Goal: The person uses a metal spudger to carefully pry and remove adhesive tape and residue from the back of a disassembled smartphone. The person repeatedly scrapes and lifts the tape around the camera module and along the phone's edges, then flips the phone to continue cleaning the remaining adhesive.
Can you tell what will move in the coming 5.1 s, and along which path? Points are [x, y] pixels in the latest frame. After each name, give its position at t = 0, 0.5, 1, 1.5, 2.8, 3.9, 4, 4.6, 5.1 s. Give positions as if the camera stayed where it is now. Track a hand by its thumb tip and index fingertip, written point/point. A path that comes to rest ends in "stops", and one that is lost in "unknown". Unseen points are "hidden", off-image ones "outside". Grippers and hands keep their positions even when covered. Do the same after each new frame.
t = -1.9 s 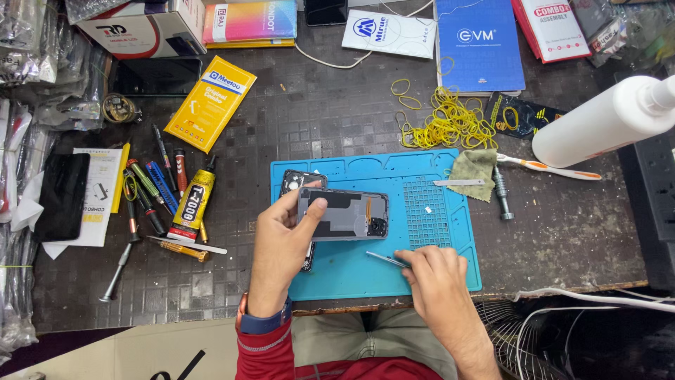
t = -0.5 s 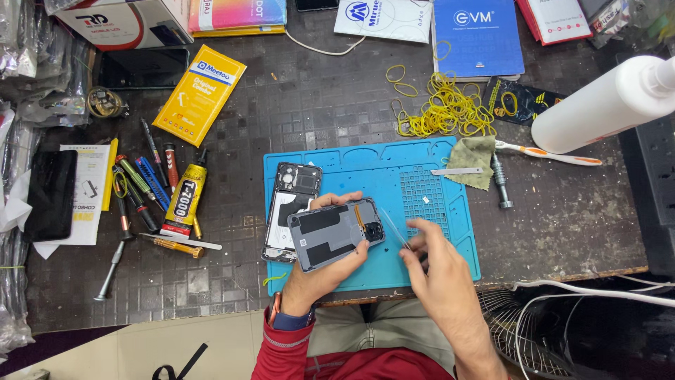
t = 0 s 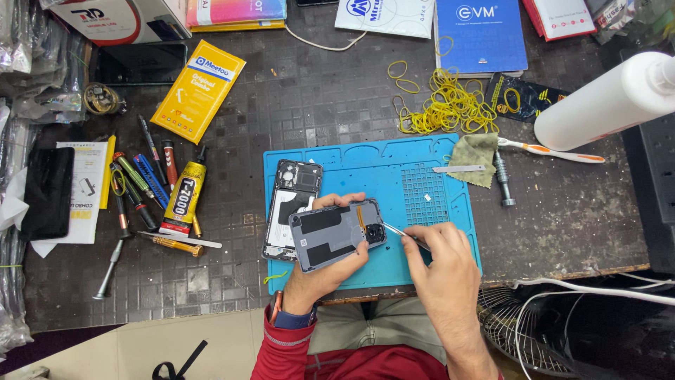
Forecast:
gray phone back cover: [337, 234] [338, 236] [338, 236] [338, 232] [326, 225] [328, 226] [329, 226] [353, 205] [354, 216]
metal tweezers: [407, 236] [406, 239] [402, 238] [397, 234] [404, 245] [412, 240] [415, 238] [415, 231] [427, 249]
left hand: [366, 246]/[348, 202] [366, 248]/[348, 207] [367, 248]/[348, 208] [366, 246]/[347, 206] [349, 242]/[344, 199] [348, 246]/[346, 201] [352, 238]/[354, 201] [362, 222]/[331, 188] [371, 228]/[337, 200]
right hand: [405, 242]/[410, 236] [401, 240]/[410, 238] [395, 238]/[403, 240] [392, 234]/[400, 235] [405, 253]/[409, 238] [413, 246]/[420, 237] [417, 244]/[424, 234] [415, 237]/[419, 225] [423, 254]/[430, 245]

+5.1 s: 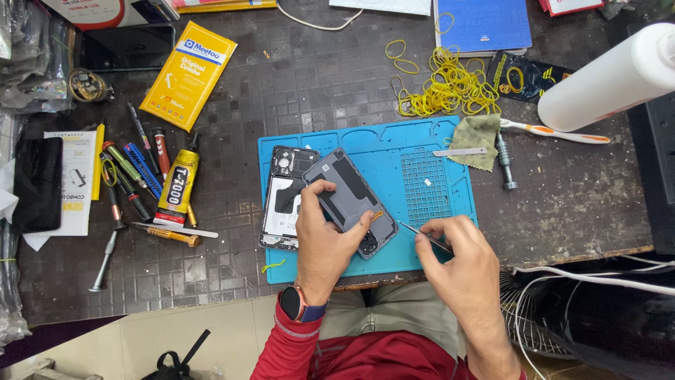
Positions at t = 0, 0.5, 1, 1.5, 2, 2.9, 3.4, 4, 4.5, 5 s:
gray phone back cover: [350, 203] [355, 200] [366, 208] [352, 205] [359, 204] [350, 204] stops
metal tweezers: [425, 235] [399, 229] [406, 224] [423, 226] [403, 224] [415, 233] [421, 247] [411, 248] [408, 247] [401, 241]
left hand: [368, 215]/[332, 186] [373, 221]/[371, 206] [377, 223]/[373, 214] [360, 211]/[362, 204] [371, 225]/[367, 214] [353, 214]/[352, 207] [362, 208]/[333, 194] [362, 209]/[346, 193] stops
right hand: [421, 240]/[427, 231] [394, 232]/[394, 221] [403, 227]/[402, 215] [420, 229]/[420, 217] [399, 228]/[401, 217] [415, 236]/[416, 225] [417, 253]/[428, 243] [405, 250]/[414, 246] [402, 246]/[408, 243] [395, 241]/[401, 238]

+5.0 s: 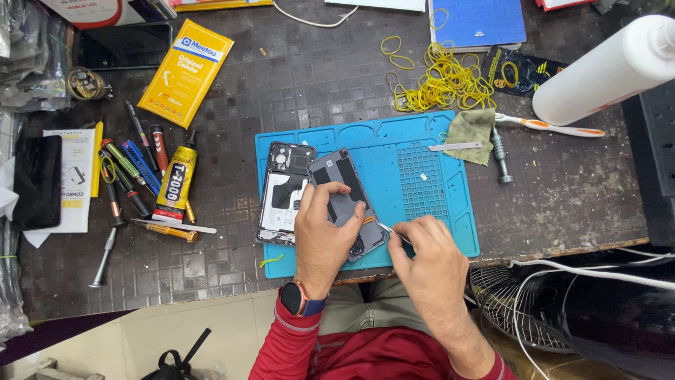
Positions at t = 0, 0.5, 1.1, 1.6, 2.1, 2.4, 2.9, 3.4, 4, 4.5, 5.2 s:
right hand: [393, 235]/[398, 232] [397, 246]/[403, 228] [411, 245]/[410, 230] [415, 245]/[415, 231] [416, 249]/[418, 236] [418, 249]/[419, 229] [417, 250]/[420, 236] [419, 244]/[421, 229] [415, 249]/[425, 236] [414, 245]/[423, 235] [413, 244]/[420, 232]

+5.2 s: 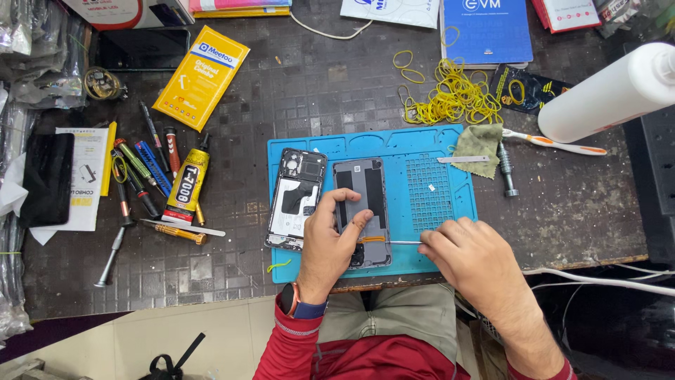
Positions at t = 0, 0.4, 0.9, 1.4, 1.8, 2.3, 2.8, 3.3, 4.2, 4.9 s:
gray phone back cover: [362, 212] [362, 213] [362, 213] [364, 211] [364, 209] [368, 211] [369, 212] [370, 210] [377, 218] [377, 216]
metal tweezers: [411, 243] [411, 243] [411, 242] [416, 227] [407, 225] [398, 223] [397, 221] [399, 221] [405, 225] [411, 225]
left hand: [370, 212]/[355, 198] [370, 213]/[356, 199] [369, 214]/[355, 200] [372, 213]/[372, 203] [377, 216]/[374, 206] [379, 226]/[377, 216] [376, 223]/[375, 214] [375, 219]/[375, 211] [381, 231]/[380, 224] [384, 225]/[379, 222]
right hand: [420, 252]/[428, 241] [420, 259]/[425, 243] [421, 254]/[425, 238] [428, 234]/[431, 224] [416, 236]/[417, 222] [408, 230]/[408, 221] [413, 226]/[410, 218] [415, 228]/[413, 220] [420, 228]/[420, 221] [423, 231]/[426, 223]

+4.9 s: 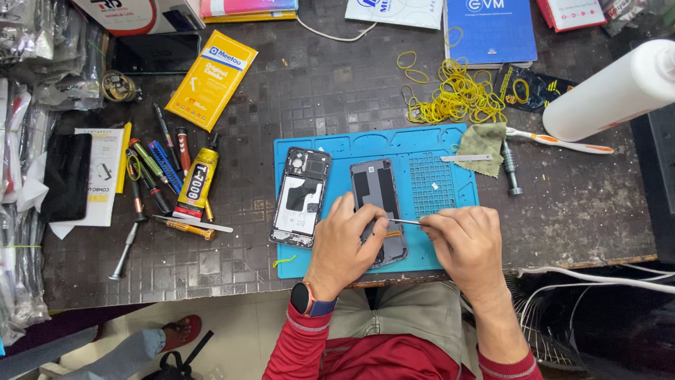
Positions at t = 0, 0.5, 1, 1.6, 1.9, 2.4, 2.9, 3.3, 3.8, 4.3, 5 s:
gray phone back cover: [378, 213] [378, 216] [375, 213] [375, 213] [372, 209] [369, 207] [366, 213] [338, 240] [345, 201] [371, 218] [379, 219]
metal tweezers: [411, 222] [402, 224] [400, 221] [420, 217] [430, 209] [435, 210] [434, 211] [440, 209] [442, 209] [477, 205] [446, 252]
left hand: [384, 222]/[380, 219] [381, 229]/[377, 225] [377, 231]/[375, 224] [376, 228]/[373, 226] [385, 229]/[384, 219] [352, 208]/[359, 189] [356, 225]/[336, 192] [324, 241]/[316, 240] [343, 211]/[301, 175] [363, 210]/[359, 194] [374, 209]/[360, 213]
right hand: [424, 228]/[426, 219] [418, 228]/[409, 215] [418, 223]/[409, 213] [444, 221]/[434, 213] [437, 216]/[436, 205] [436, 217]/[440, 206] [435, 218]/[439, 207] [439, 215]/[446, 201] [442, 213]/[445, 202] [464, 222]/[477, 184] [425, 240]/[425, 218]

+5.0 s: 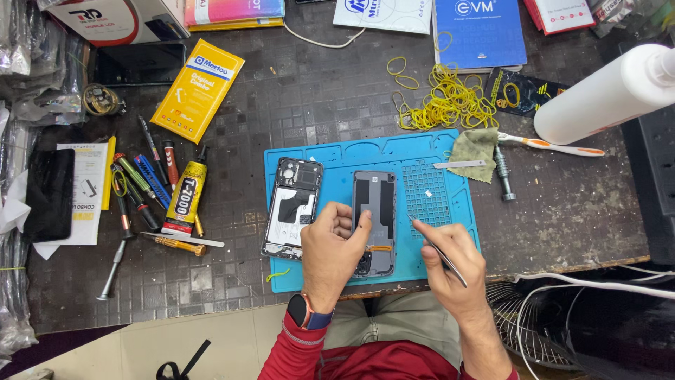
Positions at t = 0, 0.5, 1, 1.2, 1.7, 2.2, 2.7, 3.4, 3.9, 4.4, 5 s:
gray phone back cover: [373, 224] [353, 228] [364, 222] [365, 223] [366, 226] stops
metal tweezers: [441, 256] [486, 292] [450, 261] [451, 256] [430, 239] [416, 245] [418, 242] [415, 242] [411, 238] [409, 239] [406, 241]
left hand: [368, 214]/[354, 218] [349, 237]/[334, 231] [360, 212]/[334, 192] [363, 212]/[330, 183] [361, 211]/[341, 192] [360, 212]/[346, 197] [359, 212]/[344, 198] [360, 215]/[347, 200] [359, 214]/[346, 200] [360, 216]/[347, 201] [359, 212]/[351, 209]
right hand: [420, 245]/[420, 223] [493, 308]/[457, 269] [433, 252]/[443, 246] [435, 248]/[440, 240] [410, 234]/[428, 230] [400, 233]/[414, 239] [401, 232]/[416, 235] [397, 231]/[410, 235] [396, 232]/[410, 230] [396, 233]/[408, 236] [392, 234]/[402, 225]

